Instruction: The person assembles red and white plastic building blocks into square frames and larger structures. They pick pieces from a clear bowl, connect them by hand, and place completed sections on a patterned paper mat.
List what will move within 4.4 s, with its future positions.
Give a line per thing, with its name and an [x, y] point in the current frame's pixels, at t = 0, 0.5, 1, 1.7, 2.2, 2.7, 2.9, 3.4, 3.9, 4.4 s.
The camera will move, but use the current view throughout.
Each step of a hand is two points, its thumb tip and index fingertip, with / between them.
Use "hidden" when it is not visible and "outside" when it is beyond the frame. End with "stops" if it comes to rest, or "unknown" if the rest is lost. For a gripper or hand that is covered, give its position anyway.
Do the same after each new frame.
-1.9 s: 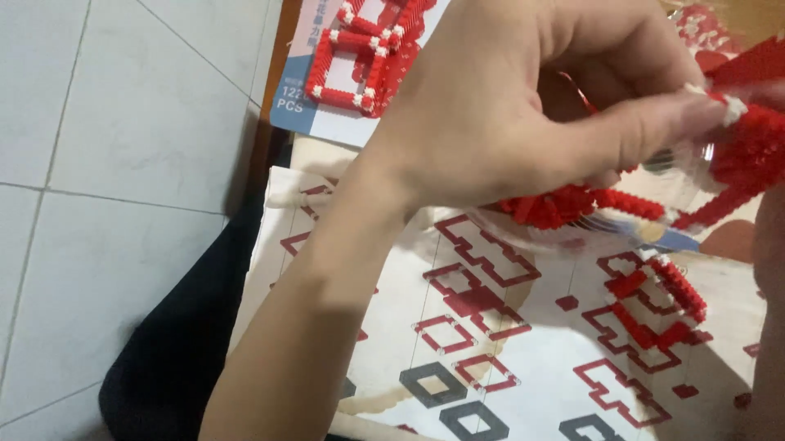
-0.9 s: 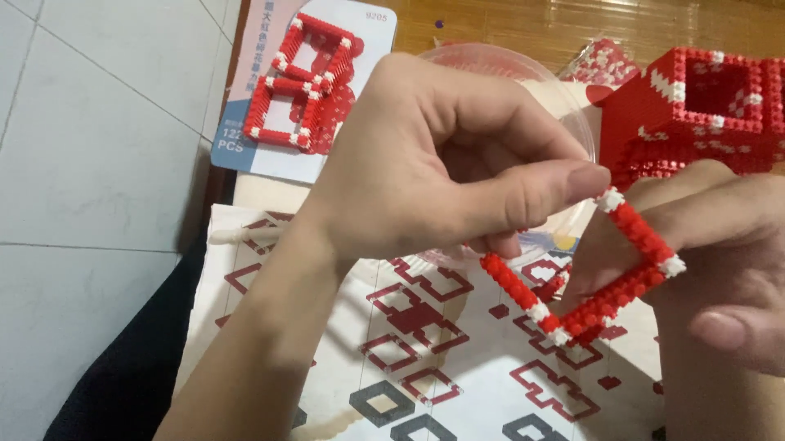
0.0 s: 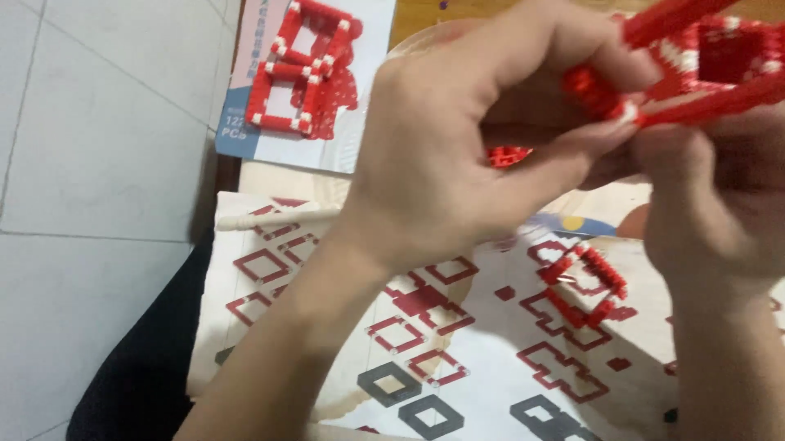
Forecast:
red and white square block frame: [687, 61] [629, 59] [609, 69] [697, 165] [594, 79] [563, 96] [662, 124] [678, 140] [683, 150] [630, 135]
left hand: [625, 130]/[625, 91] [571, 98]/[595, 66] [553, 83]/[547, 65] [615, 145]/[632, 113] [542, 151]/[540, 105] [521, 152]/[524, 114] [599, 141]/[611, 84] [611, 139]/[615, 113] [630, 156]/[617, 137] [581, 152]/[578, 147]
right hand: [658, 124]/[657, 134] [654, 99]/[606, 135] [655, 111]/[601, 132] [679, 188]/[640, 158] unknown

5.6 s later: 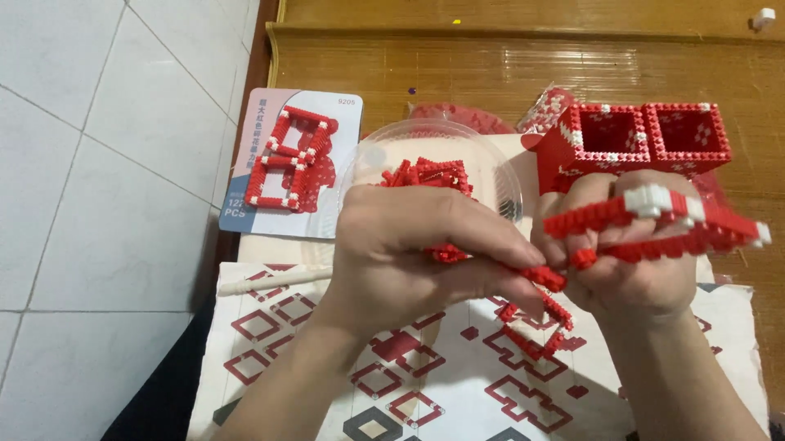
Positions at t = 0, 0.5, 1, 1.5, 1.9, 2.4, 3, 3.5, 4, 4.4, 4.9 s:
red and white square block frame: [656, 227] [662, 240] [587, 171] [573, 123] [580, 118] [581, 185] [595, 187] [597, 185] [594, 183] [591, 177] [563, 180]
short red block strip: [543, 277] [554, 274] [470, 201] [480, 213] [490, 223] [503, 238] [530, 243] [529, 244] [530, 238] [533, 236] [536, 242]
left hand: [534, 297]/[528, 252] [554, 303]/[534, 249] [477, 218]/[464, 204] [356, 234]/[376, 247] [401, 228]/[422, 230] [496, 245]/[498, 229] [519, 258]/[522, 233] [515, 254]/[522, 231] [513, 248]/[519, 228] [514, 248]/[523, 226] [520, 243]/[529, 227]
right hand: [583, 255]/[606, 245] [586, 279]/[605, 257] [543, 215]/[557, 211] [541, 172]/[535, 167] [547, 174]/[546, 167] [536, 247]/[559, 232] [545, 252]/[568, 235] [547, 251]/[569, 235] [540, 249]/[566, 236] [536, 241]/[552, 241] [519, 240]/[549, 228]

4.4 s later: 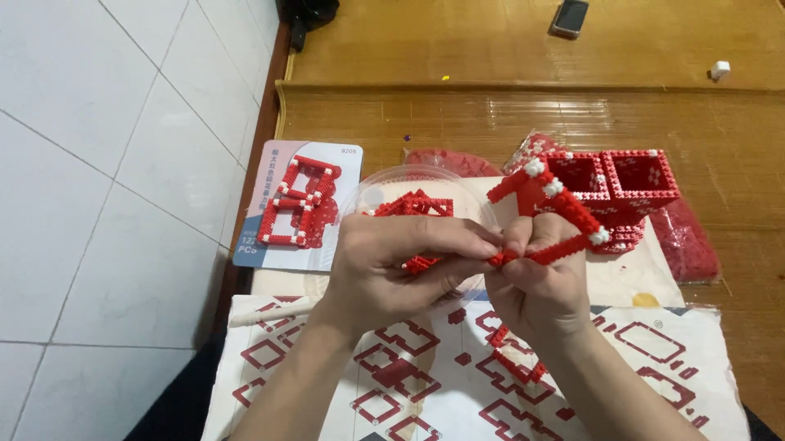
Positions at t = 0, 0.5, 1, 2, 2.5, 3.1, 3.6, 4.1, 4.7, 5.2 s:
red and white square block frame: [546, 214] [534, 218] [531, 217] [545, 195] [551, 185] [528, 203] [513, 209] [503, 205] [489, 202] [478, 195]
short red block strip: [498, 260] [499, 263] [493, 254] [419, 231] [438, 236] [460, 242] [460, 256] [459, 245] [457, 237] [460, 222]
left hand: [485, 270]/[489, 251] [488, 265]/[492, 251] [482, 268]/[482, 250] [447, 245]/[439, 230] [461, 249]/[459, 233] [466, 251]/[469, 228] [463, 274]/[431, 205] [469, 264]/[429, 207] [469, 253]/[435, 197] [468, 237]/[429, 192]
right hand: [507, 267]/[520, 266] [500, 270]/[526, 260] [504, 265]/[524, 257] [585, 213]/[579, 191] [542, 215]/[556, 207] [512, 261]/[508, 260] [490, 286]/[504, 278] [495, 270]/[503, 262] [490, 260]/[498, 254] [484, 245]/[486, 239]

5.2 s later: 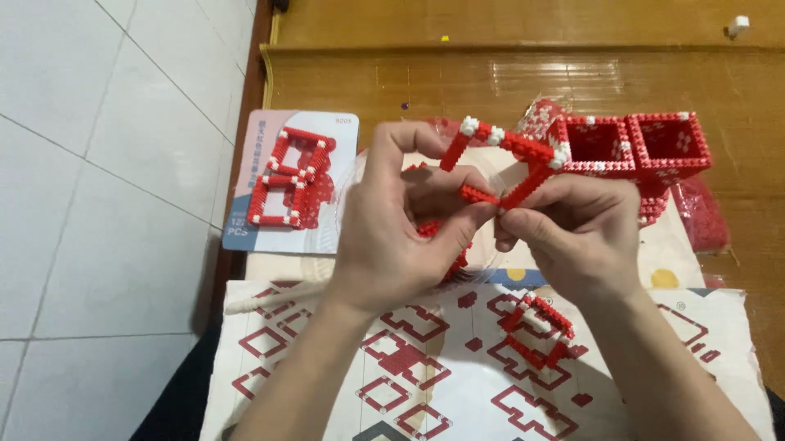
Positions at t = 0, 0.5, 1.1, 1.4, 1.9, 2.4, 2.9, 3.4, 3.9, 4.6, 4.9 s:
red and white square block frame: [500, 163] [496, 156] [492, 172] [585, 119] [654, 263] [581, 287] [449, 377] [462, 387] [461, 396] [473, 378] [468, 378]
small white plastic mallet: [282, 296] [282, 296] [282, 296] [282, 296] [360, 270] [344, 308] [404, 398] [433, 383] [462, 414] [430, 355] [433, 353]
short red block strip: [481, 196] [481, 190] [475, 199] [555, 167] [626, 305] [573, 315] [457, 404] [467, 415] [468, 423] [470, 408] [470, 408]
left hand: [489, 214]/[445, 161] [499, 210]/[466, 141] [441, 154]/[380, 68] [269, 256]/[295, 259] [342, 300]/[353, 275] [321, 336]/[336, 304] [367, 415]/[394, 401] [405, 415]/[426, 394] outside/[470, 429] [395, 380]/[424, 367] [401, 379]/[420, 366]
right hand: [505, 222]/[506, 214] [488, 199]/[486, 199] [502, 202]/[501, 199] [601, 167]/[593, 175] [678, 311]/[628, 312] [604, 320]/[588, 321] [475, 402]/[515, 420] [467, 428]/[479, 406] [481, 431]/[473, 371] [487, 422]/[479, 349] [486, 422]/[476, 345]

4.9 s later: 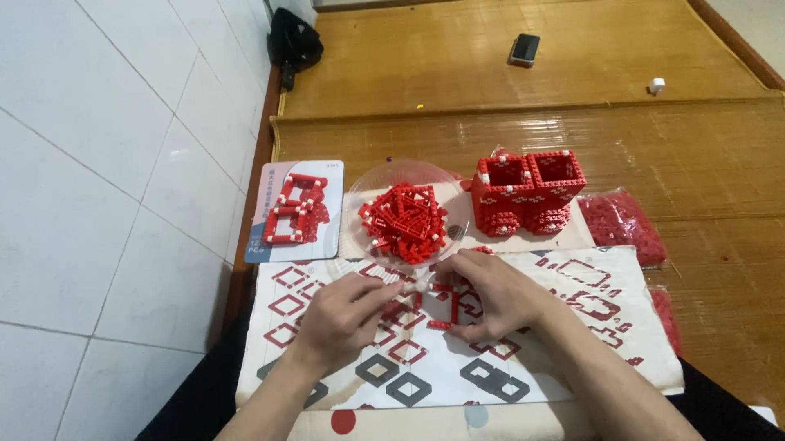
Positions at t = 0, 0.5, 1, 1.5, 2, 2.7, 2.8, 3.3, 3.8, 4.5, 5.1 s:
red and white square block frame: [437, 305] [436, 306] [442, 308] [464, 293] [435, 246] [446, 226] [446, 220] [438, 235] [443, 254] [442, 251] [459, 246]
small white plastic mallet: [411, 287] [444, 322] [378, 290] [323, 230] hidden hidden hidden hidden hidden hidden hidden
short red block strip: [439, 326] [442, 326] [445, 327] [467, 320] [433, 268] [441, 250] [441, 245] [435, 261] [437, 277] [438, 273] [457, 272]
left hand: [390, 305]/[402, 291] [425, 335]/[434, 318] [362, 299]/[379, 291] [324, 245]/[319, 215] [392, 226]/[398, 209] [372, 215]/[375, 202] [378, 232]/[381, 223] [389, 252]/[385, 264] [393, 249]/[363, 272] [372, 229]/[386, 215] [384, 220]/[386, 216]
right hand: [451, 335]/[440, 282] [451, 334]/[439, 280] [464, 338]/[437, 279] [486, 327]/[486, 252] [450, 280]/[463, 225] [461, 261]/[480, 197] [456, 260]/[477, 193] [452, 273]/[469, 206] [449, 291]/[471, 207] [447, 288]/[476, 206] [469, 278]/[492, 216]

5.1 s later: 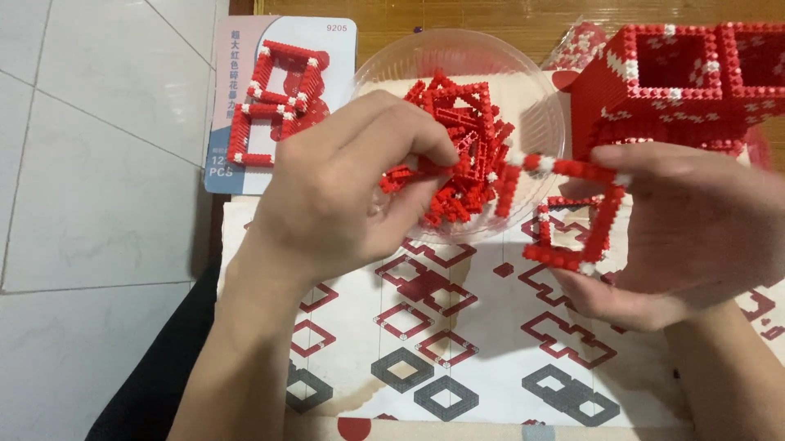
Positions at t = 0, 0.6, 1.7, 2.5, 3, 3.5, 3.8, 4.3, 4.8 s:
red and white square block frame: [562, 212] [590, 164] [588, 206] [558, 219] [561, 223] [562, 223] [561, 226] [564, 228] [552, 215]
short red block strip: [552, 257] [545, 212] hidden hidden hidden hidden hidden hidden hidden
small red block piece: [435, 165] [457, 161] hidden [538, 185] [543, 187] [550, 193] [546, 193] [545, 200] [538, 184]
left hand: [432, 160]/[443, 158] [441, 153]/[443, 159] [438, 145]/[433, 167] [528, 191]/[530, 175] [528, 197]/[533, 180] [530, 205]/[535, 184] [525, 204]/[532, 182] [521, 211]/[529, 192] [519, 194]/[525, 175]
right hand: [567, 266]/[663, 165] [618, 170]/[639, 169] [575, 169]/[558, 172] [601, 187]/[602, 174] [607, 193]/[617, 182] [606, 197]/[619, 186] [577, 216]/[608, 171] [571, 210]/[601, 169] [619, 182]/[584, 162]

